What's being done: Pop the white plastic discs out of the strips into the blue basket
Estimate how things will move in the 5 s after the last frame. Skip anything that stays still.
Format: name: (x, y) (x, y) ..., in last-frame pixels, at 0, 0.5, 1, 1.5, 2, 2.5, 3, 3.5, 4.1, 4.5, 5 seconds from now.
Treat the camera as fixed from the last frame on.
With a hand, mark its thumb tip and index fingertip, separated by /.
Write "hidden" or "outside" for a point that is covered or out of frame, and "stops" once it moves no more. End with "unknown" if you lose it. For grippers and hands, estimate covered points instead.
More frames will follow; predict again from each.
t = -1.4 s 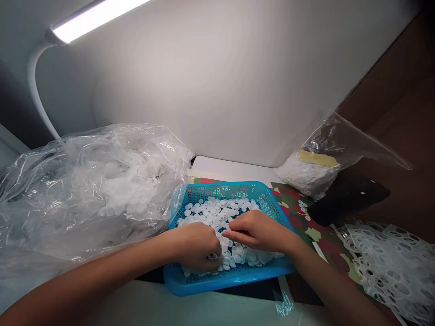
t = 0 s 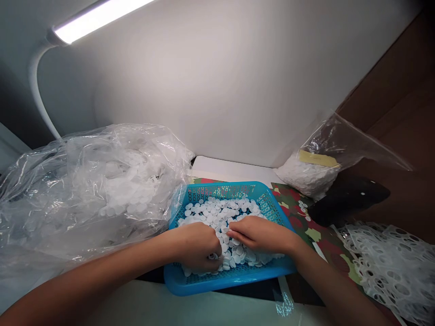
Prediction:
right hand: (230, 235)/(241, 240) (228, 231)/(244, 241) (238, 260)/(233, 241) (238, 258)/(237, 250) (231, 244)/(240, 247) (230, 246)/(238, 241) (236, 247)/(233, 238) (235, 245)/(237, 240) (234, 238)/(237, 240) stops

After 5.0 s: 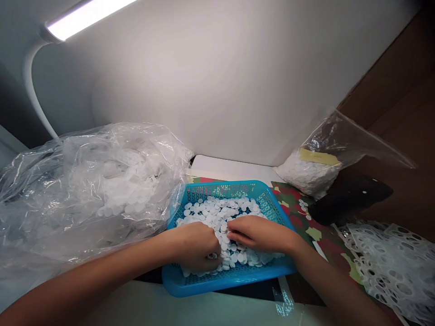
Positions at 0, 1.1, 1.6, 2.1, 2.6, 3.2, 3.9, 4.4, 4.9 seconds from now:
right hand: (231, 237)/(240, 241) (233, 237)/(235, 239) (234, 238)/(227, 235) (236, 252)/(232, 243) (231, 235)/(232, 236) (231, 245)/(225, 232) (235, 249)/(233, 249) (233, 236)/(240, 240) (237, 246)/(232, 241)

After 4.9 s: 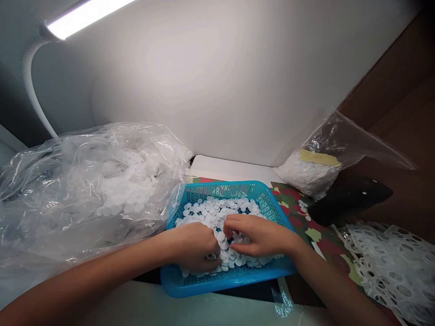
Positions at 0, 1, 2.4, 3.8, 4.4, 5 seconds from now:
right hand: (236, 247)/(231, 241) (235, 254)/(239, 253) (238, 256)/(235, 251) (235, 255)/(233, 245) (235, 255)/(236, 247) (235, 255)/(235, 247)

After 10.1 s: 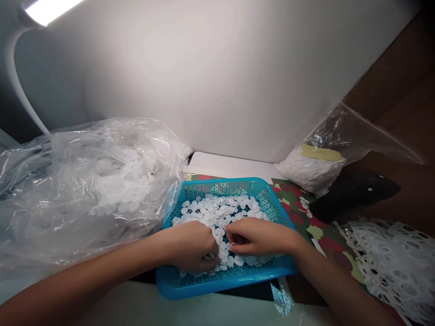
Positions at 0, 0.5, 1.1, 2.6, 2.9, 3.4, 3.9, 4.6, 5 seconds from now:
right hand: (234, 251)/(238, 248) (235, 250)/(238, 247) (234, 250)/(237, 248) (234, 253)/(231, 242) (234, 253)/(234, 244) (233, 233)/(227, 233) (235, 232)/(222, 224) (227, 229)/(227, 233) (227, 245)/(223, 231)

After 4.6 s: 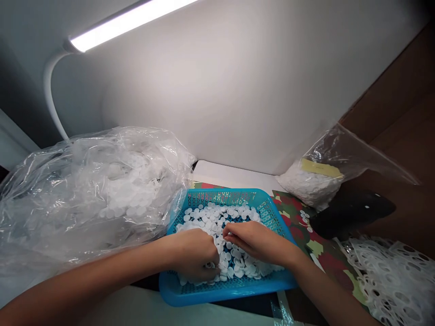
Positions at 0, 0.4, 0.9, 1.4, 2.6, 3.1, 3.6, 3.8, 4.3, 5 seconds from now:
left hand: (215, 271)/(205, 270) (215, 271)/(206, 268) (214, 271)/(205, 268) (216, 267)/(205, 268) (221, 262)/(205, 264) (218, 268)/(211, 260) (222, 275)/(224, 266) (222, 269)/(226, 263) (217, 277)/(217, 269) (215, 271)/(215, 269)
right hand: (229, 239)/(228, 242) (228, 254)/(225, 240) (232, 259)/(229, 254) (227, 244)/(238, 252) (231, 255)/(234, 258) (235, 241)/(227, 239) (237, 259)/(238, 257) stops

